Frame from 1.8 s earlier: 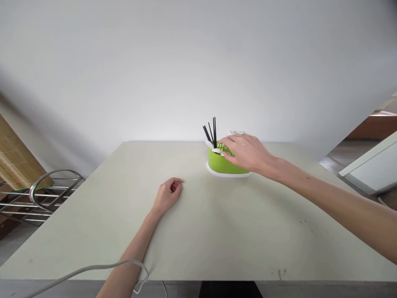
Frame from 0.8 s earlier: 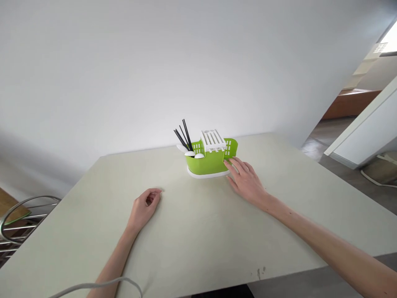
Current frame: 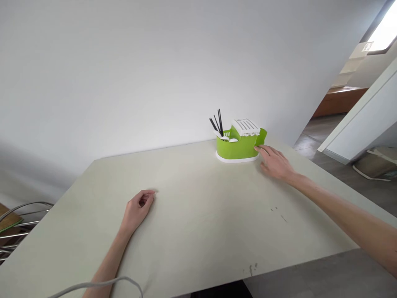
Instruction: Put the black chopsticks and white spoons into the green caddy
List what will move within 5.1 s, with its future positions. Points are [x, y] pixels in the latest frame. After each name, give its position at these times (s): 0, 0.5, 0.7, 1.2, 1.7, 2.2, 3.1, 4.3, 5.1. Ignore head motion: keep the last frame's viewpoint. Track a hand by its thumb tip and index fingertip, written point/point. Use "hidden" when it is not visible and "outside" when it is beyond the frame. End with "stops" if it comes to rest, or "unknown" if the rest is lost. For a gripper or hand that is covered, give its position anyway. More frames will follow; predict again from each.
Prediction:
left hand: [154, 195]/[154, 195] [161, 227]/[161, 208] [163, 245]/[162, 220] [164, 240]/[163, 217] [160, 239]/[160, 217] [156, 237]/[153, 215] [156, 235]/[152, 212] [157, 237]/[154, 216] unknown
right hand: [263, 162]/[256, 148] [263, 188]/[265, 175] [262, 202]/[262, 186] [260, 200]/[259, 187] [258, 200]/[257, 187] [258, 205]/[258, 189] [258, 204]/[258, 186] [255, 166]/[263, 148] [246, 167]/[251, 150]

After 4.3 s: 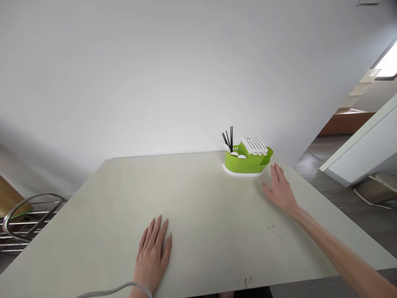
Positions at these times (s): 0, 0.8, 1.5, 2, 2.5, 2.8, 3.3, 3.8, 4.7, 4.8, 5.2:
green utensil caddy: [247, 160] [247, 163] [243, 168] [233, 173] [220, 182] [212, 189] stops
bunch of black chopsticks: [230, 141] [230, 141] [230, 141] [230, 141] [230, 141] [230, 141] [230, 141] [186, 168] [116, 209] [105, 228] [91, 247]
right hand: [264, 181]/[273, 165] [255, 181]/[260, 166] [248, 188]/[255, 170] [240, 195]/[246, 176] [228, 208]/[236, 186] [226, 220]/[227, 197] [252, 230]/[247, 219] [251, 228]/[246, 224] [252, 232]/[248, 229] stops

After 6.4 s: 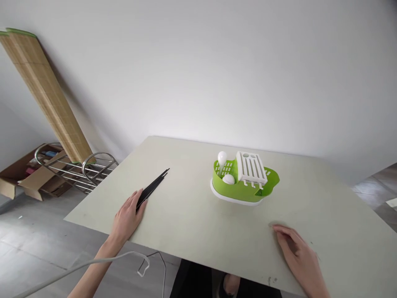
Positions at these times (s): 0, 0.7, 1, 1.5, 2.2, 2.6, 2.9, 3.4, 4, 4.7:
pair of white spoons: [228, 179] [228, 179] [228, 179] [228, 179] [225, 160] [183, 150] [172, 180] [165, 192] [167, 193] [169, 191]
left hand: [146, 201]/[143, 189] [148, 194]/[143, 189] [168, 196]/[166, 185] [228, 185]/[239, 174] [218, 155]/[221, 151] [175, 142]/[174, 144] [172, 164]/[167, 167] [172, 183]/[164, 183] [173, 182]/[166, 182] [179, 177]/[172, 173]

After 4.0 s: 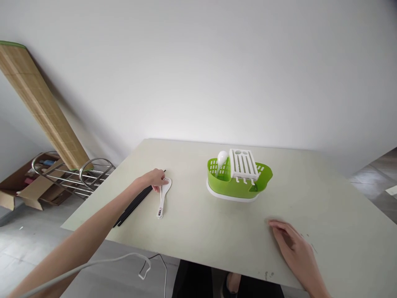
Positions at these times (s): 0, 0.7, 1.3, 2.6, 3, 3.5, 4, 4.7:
green utensil caddy: [238, 177] [238, 177] [238, 177] [238, 177] [238, 177] [238, 177] [238, 177] [227, 168]
pair of white spoons: [163, 195] [166, 193] [166, 184] [155, 195] stops
white spoon: [221, 161] [221, 161] [221, 161] [203, 141] [174, 192] [172, 193] [165, 199] [165, 199]
left hand: [169, 185]/[162, 184] [174, 179]/[167, 175] [166, 198]/[168, 184] [201, 141]/[199, 148] [172, 193]/[168, 204] [170, 193]/[164, 204] [186, 182]/[181, 182] [231, 167]/[235, 155]

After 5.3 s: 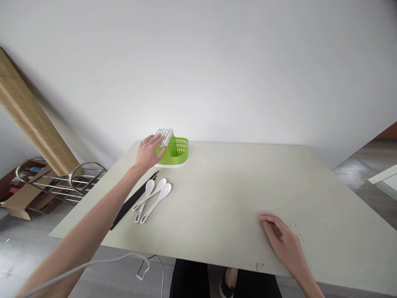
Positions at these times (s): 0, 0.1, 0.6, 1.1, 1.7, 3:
green utensil caddy: [169, 151] [165, 151] [160, 152] [162, 151] [164, 149] [164, 149]
left hand: [165, 147]/[166, 138] [159, 147]/[160, 138] [125, 168]/[126, 167] [148, 142]/[149, 137] [135, 177]/[133, 177] [134, 204]/[132, 200]

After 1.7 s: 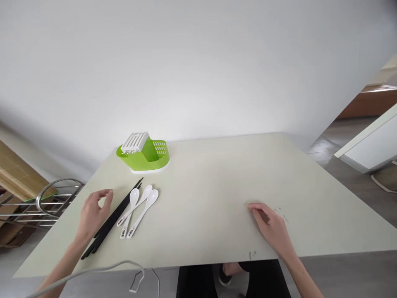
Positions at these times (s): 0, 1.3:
bunch of black chopsticks: [112, 219] [120, 213]
left hand: [113, 192]/[112, 193] [117, 222]/[115, 217]
right hand: [253, 209]/[248, 209] [255, 219]/[250, 218]

